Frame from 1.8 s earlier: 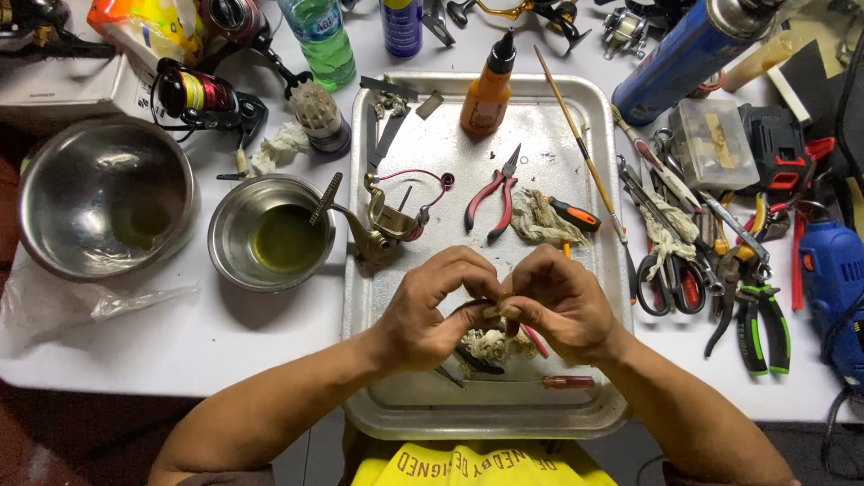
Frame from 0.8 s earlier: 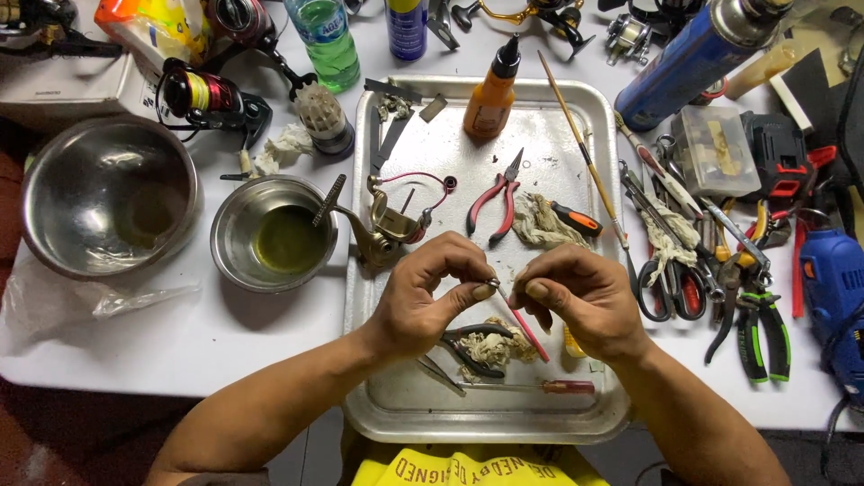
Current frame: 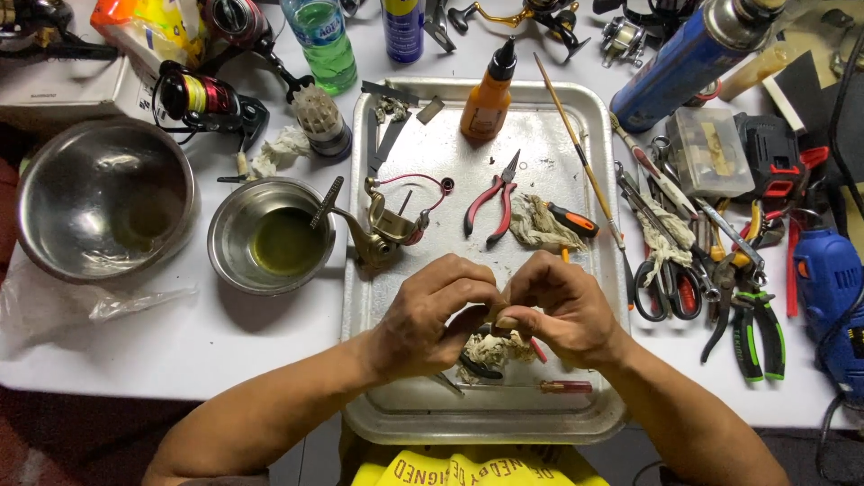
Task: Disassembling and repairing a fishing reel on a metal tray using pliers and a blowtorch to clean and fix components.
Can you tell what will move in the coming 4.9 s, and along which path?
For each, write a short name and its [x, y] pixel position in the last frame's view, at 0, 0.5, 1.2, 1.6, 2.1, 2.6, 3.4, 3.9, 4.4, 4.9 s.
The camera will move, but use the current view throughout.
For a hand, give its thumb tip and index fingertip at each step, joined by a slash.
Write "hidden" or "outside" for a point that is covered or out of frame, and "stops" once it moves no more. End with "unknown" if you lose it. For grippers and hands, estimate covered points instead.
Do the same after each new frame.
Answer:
small piece of sandpaper: [501, 311] [495, 325] [497, 327] [500, 330] hidden hidden hidden hidden hidden hidden
left hand: [496, 304]/[502, 303] [492, 305]/[502, 307] [498, 315]/[505, 315] [494, 316]/[501, 319] [486, 289]/[489, 283] [497, 299]/[500, 293] [499, 307]/[503, 307] [498, 302]/[502, 302] [493, 302]/[499, 298] [486, 289]/[488, 283]
right hand: [499, 320]/[510, 305] [504, 321]/[508, 310] [508, 331]/[508, 312] [509, 334]/[506, 310] [519, 309]/[519, 292] [517, 303]/[522, 294] [499, 310]/[506, 296] [506, 311]/[511, 300] [507, 310]/[513, 301] [517, 302]/[517, 289]

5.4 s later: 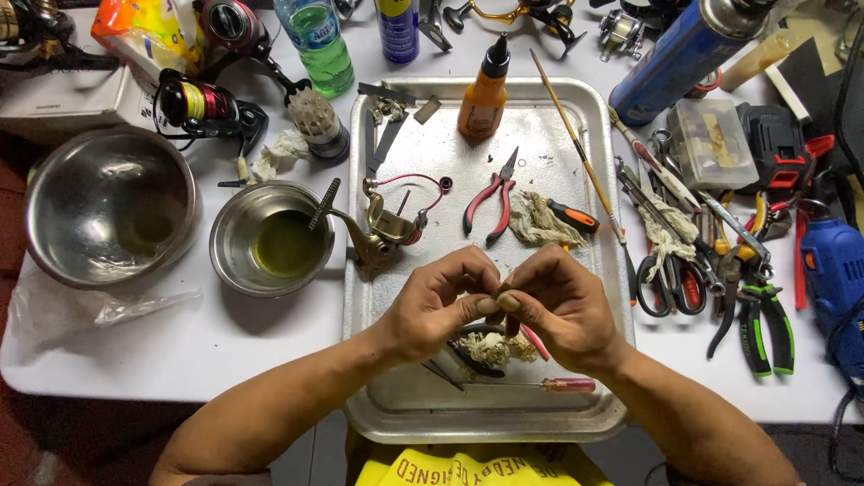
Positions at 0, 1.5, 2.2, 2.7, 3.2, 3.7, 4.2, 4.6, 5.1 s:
small silver metal roller ring: hidden hidden [496, 298] hidden hidden hidden [483, 284] [476, 277] [500, 309]
small piece of sandpaper: [505, 288] [492, 296] [496, 299] [499, 301] [495, 301] [494, 295] [510, 281] [524, 270] [541, 254]
left hand: [500, 300]/[503, 296] [488, 294]/[490, 290] [494, 296]/[494, 291] [495, 300]/[497, 297] [496, 300]/[497, 297] [494, 299]/[493, 297] [480, 283]/[479, 277] [471, 272]/[475, 267] [498, 304]/[500, 295]
right hand: [506, 299]/[510, 288] [499, 297]/[505, 285] [513, 296]/[519, 292] [504, 303]/[512, 304] [503, 304]/[513, 300] [504, 301]/[514, 294] [506, 293]/[512, 287] [535, 251]/[540, 237] [503, 315]/[500, 322]

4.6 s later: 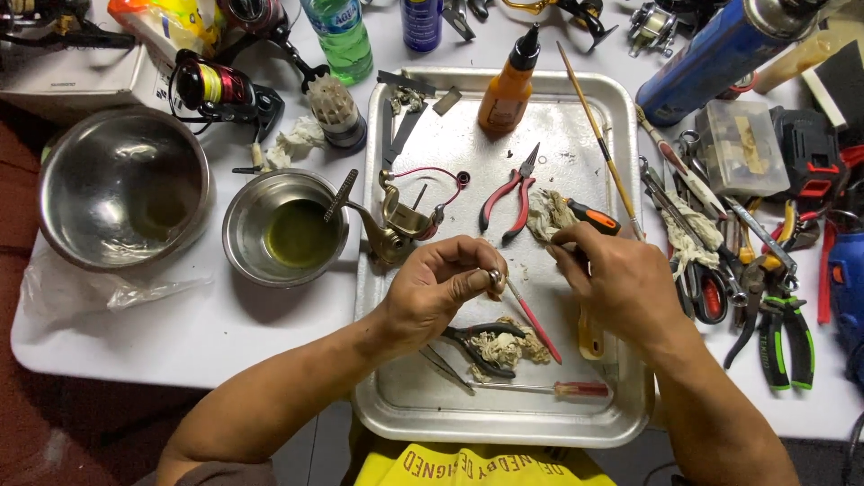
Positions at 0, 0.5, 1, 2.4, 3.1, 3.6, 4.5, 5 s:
small silver metal roller ring: [495, 277] [519, 311] [516, 315] [516, 304] [521, 305] [512, 299] [517, 293] [488, 272]
small piece of sandpaper: [548, 271] [563, 259] stops
left hand: [490, 272]/[495, 267] [518, 306]/[521, 297] [513, 308]/[518, 304] [512, 299]/[514, 293] [517, 309]/[528, 296] [507, 292]/[524, 292] [511, 287]/[528, 290] [518, 296]/[524, 284]
right hand: [555, 251]/[560, 237] [523, 318]/[518, 324] [519, 318]/[505, 333] [541, 314]/[542, 306] [523, 302]/[521, 297] [586, 285]/[553, 280] [522, 295]/[517, 280] [523, 291]/[519, 283]

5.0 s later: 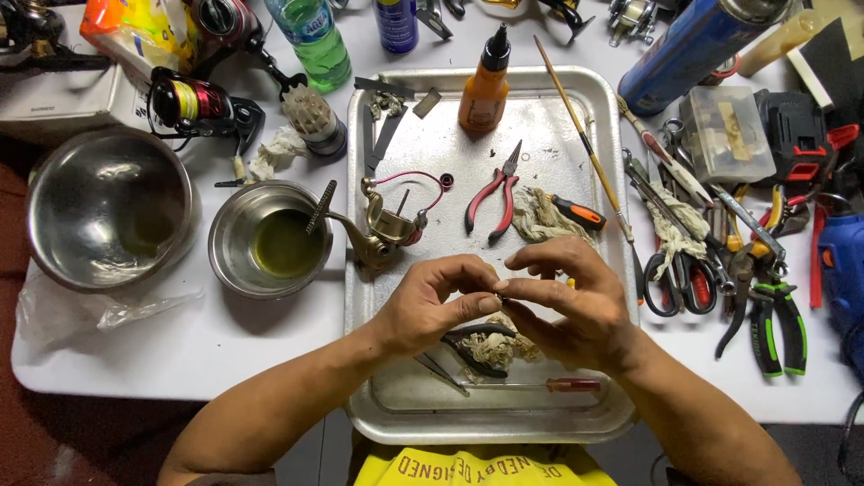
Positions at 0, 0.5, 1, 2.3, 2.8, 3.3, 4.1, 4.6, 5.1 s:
small silver metal roller ring: [466, 277] [438, 258] [458, 263] hidden hidden hidden [440, 233] [441, 249] [446, 270]
black-handled pliers: [463, 342] [463, 342] [463, 342] [463, 342] [463, 342] [463, 342] [463, 342] [459, 350] [490, 329]
left hand: [498, 299]/[505, 287] [424, 244]/[450, 277] [451, 257]/[468, 255] [498, 301]/[501, 284] [462, 260]/[477, 271] [430, 247]/[438, 255] [434, 244]/[437, 231] [431, 250]/[437, 236] [438, 265]/[452, 261]
right hand: [502, 295]/[495, 289] [596, 222]/[582, 178] [557, 228]/[548, 203] [498, 292]/[497, 292] [508, 261]/[516, 260] [642, 216]/[655, 179] [483, 357]/[487, 341] [472, 373]/[477, 345] [492, 363]/[497, 354]

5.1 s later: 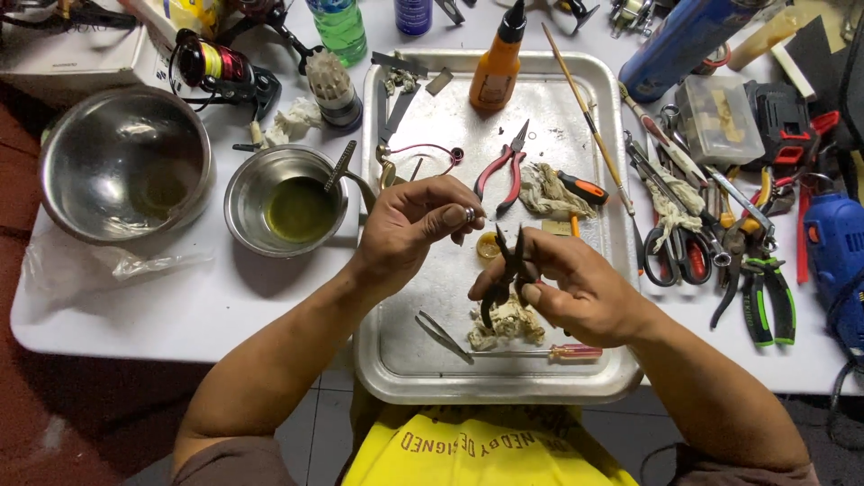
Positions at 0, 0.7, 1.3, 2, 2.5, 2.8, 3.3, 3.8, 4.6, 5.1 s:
small silver metal roller ring: [471, 213] [475, 217] [490, 229] [504, 228] [493, 232] stops
black-handled pliers: [512, 271] [489, 263] [500, 265] [510, 265] [497, 268] [510, 263] [506, 268] [498, 260] stops
left hand: [465, 207]/[476, 205] [469, 217]/[475, 213] [482, 232]/[490, 223] [474, 216]/[493, 212] [490, 231]/[496, 222] [482, 215]/[494, 214] [493, 234]/[502, 231] stops
right hand: [518, 293]/[521, 289] [492, 283]/[506, 281] [497, 278]/[502, 287] [510, 277]/[492, 287] [498, 279]/[489, 289] [512, 274]/[498, 280] [508, 278]/[503, 283] [497, 262]/[494, 274] [489, 263]/[486, 279] [499, 266]/[503, 285]

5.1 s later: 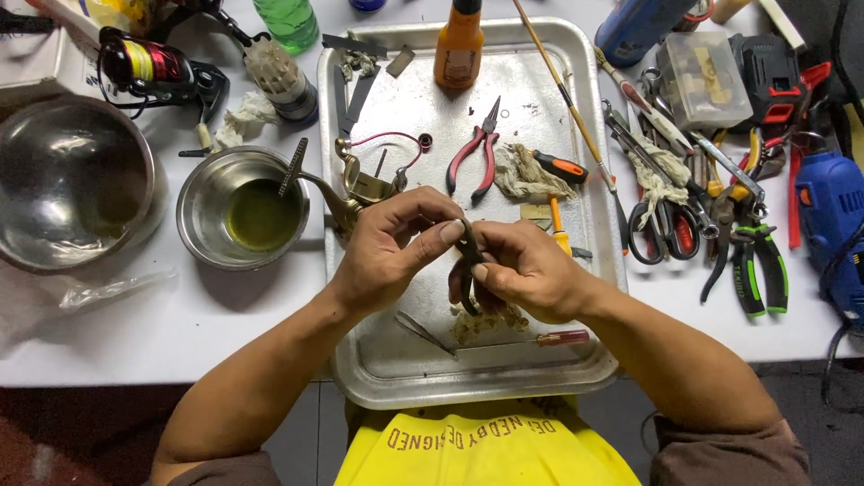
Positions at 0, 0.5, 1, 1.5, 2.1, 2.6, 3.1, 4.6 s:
small silver metal roller ring: [460, 224] [458, 222] [408, 185] [424, 194] [442, 204] [444, 206] [435, 213] [419, 184]
black-handled pliers: [470, 259] [470, 258] [447, 287] [438, 297] stops
yellow-handled long-nose pliers: [734, 192] [734, 192] [734, 192] [734, 192] [734, 192] [800, 177] [790, 190] [463, 240]
left hand: [459, 226]/[468, 223] [456, 225]/[464, 213] [398, 180]/[416, 191] [425, 200]/[430, 199] [434, 211]/[436, 202] [435, 209]/[440, 206] [425, 213]/[434, 208] [412, 191]/[418, 180]
right hand: [467, 268]/[473, 288] [466, 268]/[480, 283] [451, 299]/[452, 283] [451, 307]/[452, 273] [792, 157]/[745, 143] [846, 150]/outside [811, 204]/[766, 231] [474, 259]/[478, 295]

